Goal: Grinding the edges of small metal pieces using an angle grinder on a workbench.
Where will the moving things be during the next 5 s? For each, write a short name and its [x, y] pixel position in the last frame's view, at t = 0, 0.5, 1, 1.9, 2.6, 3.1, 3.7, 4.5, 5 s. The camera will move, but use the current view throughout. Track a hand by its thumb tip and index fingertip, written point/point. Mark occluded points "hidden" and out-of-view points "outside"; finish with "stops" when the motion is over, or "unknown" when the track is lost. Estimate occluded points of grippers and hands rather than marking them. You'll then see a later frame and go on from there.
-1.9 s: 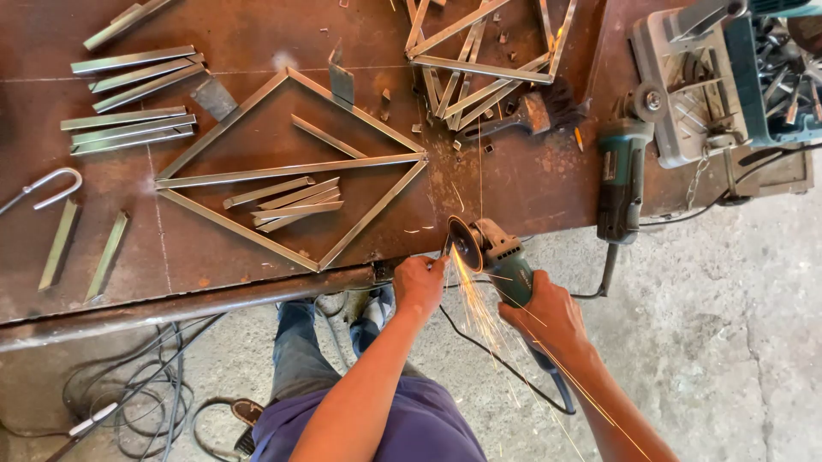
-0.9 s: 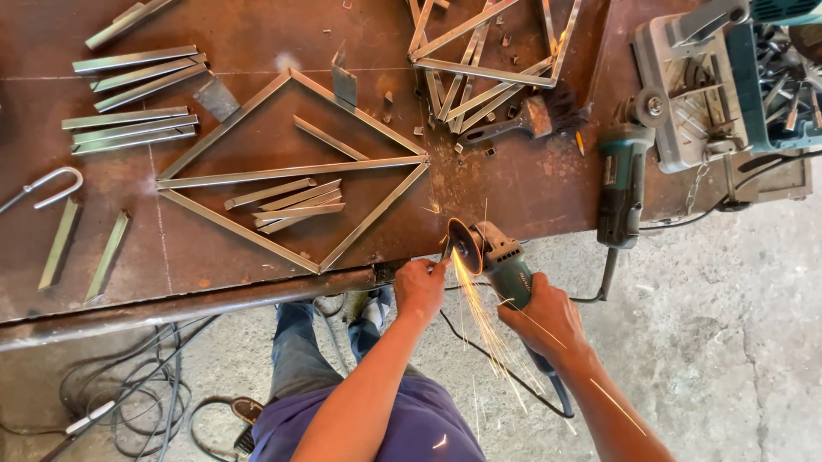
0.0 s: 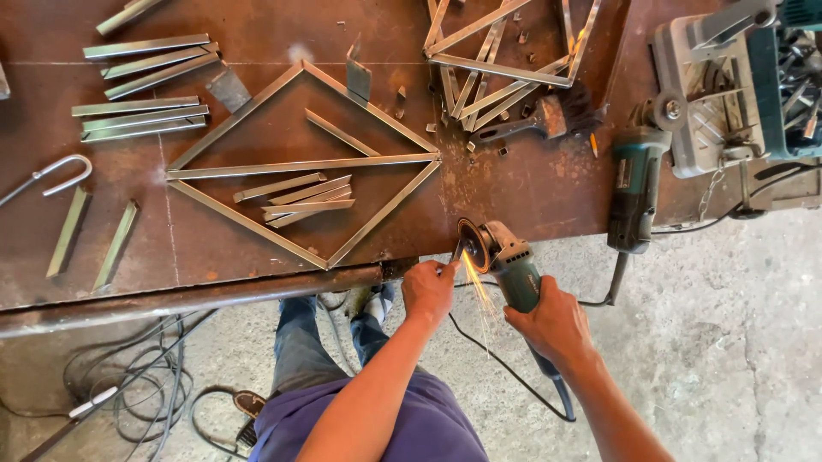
green angle grinder with cutting disc: [516, 276] [516, 279] [515, 279] [565, 284] [554, 300] [554, 296] [541, 285] [532, 267] [518, 227]
short mitred metal tube piece: [456, 257] [453, 253] [453, 255] [441, 245] [451, 232] [453, 227] [437, 253] [422, 183] [436, 187]
left hand: [456, 264]/[447, 273] [453, 261]/[447, 271] [451, 260]/[445, 269] [451, 250]/[444, 249] [453, 228]/[440, 228] [454, 236]/[441, 233] [446, 270]/[435, 268] [430, 197]/[422, 196] [437, 197]/[416, 195]
right hand: [504, 309]/[537, 304] [503, 313]/[537, 307] [502, 313]/[536, 306] [540, 315]/[569, 313] [537, 328]/[555, 320] [533, 321]/[555, 318] [520, 313]/[545, 307] [507, 295]/[536, 289] [491, 242]/[523, 246]

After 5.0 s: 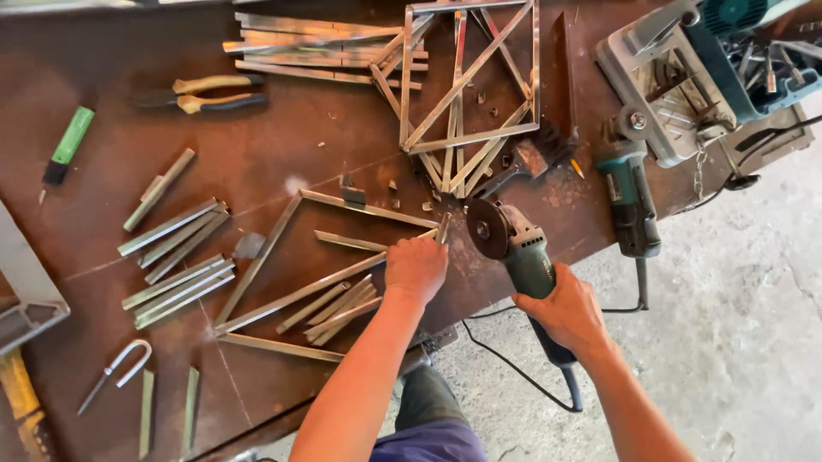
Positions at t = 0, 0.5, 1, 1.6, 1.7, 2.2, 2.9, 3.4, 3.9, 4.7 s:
green angle grinder with cutting disc: [529, 268] [503, 240] [500, 243] [496, 239] [496, 239] [497, 244] stops
left hand: [443, 249]/[423, 252] [432, 255]/[424, 261] [432, 260]/[428, 267] stops
right hand: [510, 294]/[540, 282] [493, 271]/[522, 256] [496, 270]/[521, 250] [494, 269]/[520, 249] [494, 269]/[520, 250] [494, 272]/[520, 253] stops

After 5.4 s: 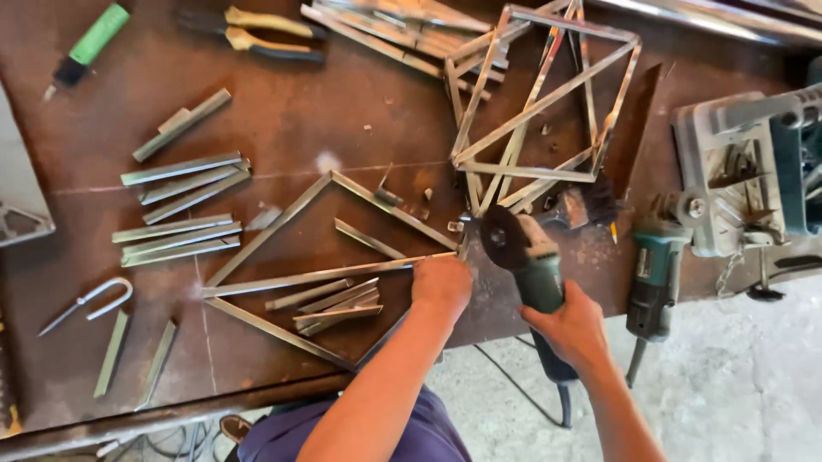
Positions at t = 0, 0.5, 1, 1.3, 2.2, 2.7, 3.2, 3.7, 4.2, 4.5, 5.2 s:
green angle grinder with cutting disc: [539, 282] [556, 293] [537, 316] [538, 323] [571, 301] [555, 290] [573, 263] [583, 261] [584, 267] [578, 271] [578, 271]
short mitred metal tube piece: [462, 253] [438, 246] [497, 283] [504, 283] [448, 278] [445, 261] [310, 228] [316, 248] [305, 234] [307, 225] [311, 227]
short mitred metal tube piece: [370, 240] [370, 240] [370, 240] [370, 240] [370, 240] [370, 240] [370, 240] [370, 240] [370, 240] [370, 240] [358, 225]
left hand: [462, 268]/[452, 274] [435, 261]/[417, 260] [482, 289]/[476, 276] [488, 289]/[484, 278] [558, 409]/[548, 380] [443, 269]/[440, 271] [307, 240]/[294, 236] [288, 258]/[292, 254] [302, 250]/[294, 262] [301, 239]/[292, 239] [297, 239]/[298, 241]
right hand: [516, 309]/[548, 301] [549, 321]/[549, 316] [535, 356]/[550, 343] [537, 369]/[546, 352] [581, 321]/[548, 317] [546, 314]/[545, 313] [558, 279]/[577, 284] [561, 279]/[583, 282] [544, 276]/[571, 271] [395, 254]/[406, 230] [361, 232]/[364, 222]

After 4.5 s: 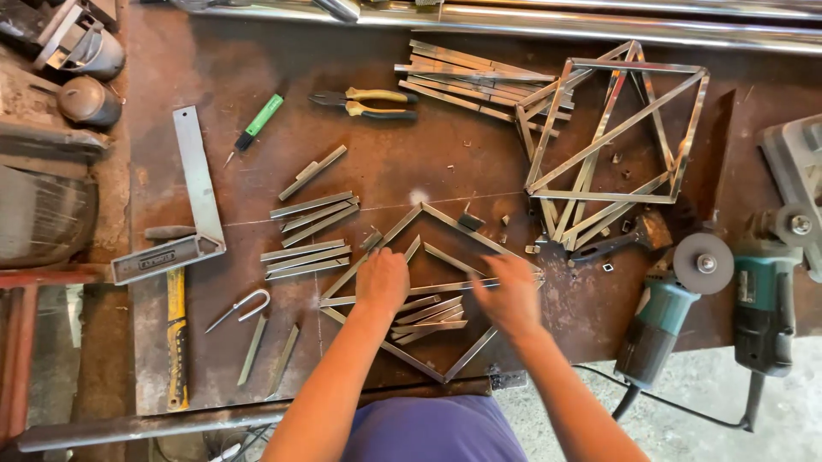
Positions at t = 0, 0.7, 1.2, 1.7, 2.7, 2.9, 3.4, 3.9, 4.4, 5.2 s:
green angle grinder with cutting disc: [668, 305] [668, 305] [668, 305] [668, 305] [666, 303] [673, 303] [683, 306] [662, 298] [599, 294] [555, 267]
short mitred metal tube piece: [407, 255] [410, 257] [408, 255] [403, 261] [405, 264] [405, 264] [405, 264] [405, 264] [415, 256] [474, 231]
left hand: [401, 267]/[395, 268] [399, 268]/[399, 270] [396, 261]/[396, 263] [384, 274]/[379, 271] [336, 297]/[332, 293] [386, 267]/[382, 269] [631, 379]/[617, 376] [518, 315]/[521, 320] [419, 272]/[407, 268] [472, 248]/[466, 241]
right hand: [478, 280]/[487, 258] [449, 264]/[451, 255] [449, 264]/[451, 255] [450, 265]/[456, 248] [642, 320]/[680, 326] [641, 327]/[664, 340] [674, 309]/[651, 306] [648, 324]/[630, 321] [556, 314]/[575, 323] [536, 305]/[575, 279]

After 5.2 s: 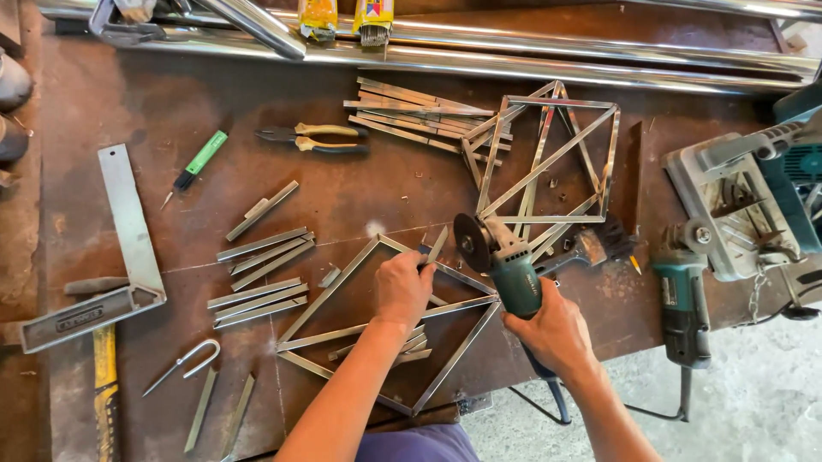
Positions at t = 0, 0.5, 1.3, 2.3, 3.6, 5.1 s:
green angle grinder with cutting disc: [515, 280] [505, 281] [499, 281] [520, 281] [507, 303] [511, 309]
short mitred metal tube piece: [434, 252] [436, 249] [420, 245] [435, 225] [414, 228] [413, 232]
left hand: [433, 268]/[427, 261] [430, 264]/[425, 267] [431, 261]/[432, 264] [433, 250]/[425, 239] [412, 227]/[414, 231] [406, 227]/[407, 239]
right hand: [502, 318]/[532, 289] [502, 322]/[527, 287] [498, 321]/[525, 289] [510, 324]/[535, 305] [504, 346]/[529, 310] [505, 351]/[534, 312]

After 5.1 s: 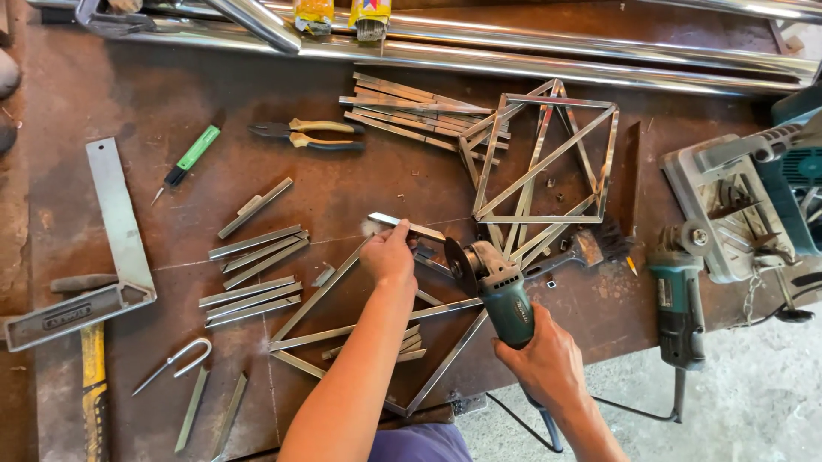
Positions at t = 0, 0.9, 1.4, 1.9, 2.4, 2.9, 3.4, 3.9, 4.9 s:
green angle grinder with cutting disc: [506, 305] [512, 302] [509, 299] [509, 297] [507, 290] [509, 291] [509, 290] [568, 321] [593, 320]
short mitred metal tube piece: [407, 227] [412, 232] [407, 229] [403, 226] [403, 226] [403, 226] [403, 226] [354, 272] [343, 277]
left hand: [400, 222]/[401, 234] [411, 234]/[402, 227] [403, 225]/[402, 223] [401, 223]/[401, 224] [402, 224]/[400, 221] [402, 224]/[402, 221] [401, 223]/[403, 225] [351, 286]/[347, 282] [355, 288]/[345, 289]
right hand: [499, 347]/[528, 308] [503, 342]/[530, 312] [503, 339]/[527, 302] [505, 339]/[528, 302] [501, 334]/[527, 291] [506, 335]/[530, 290] [510, 337]/[528, 293] [554, 356]/[570, 345] [595, 331]/[572, 328]

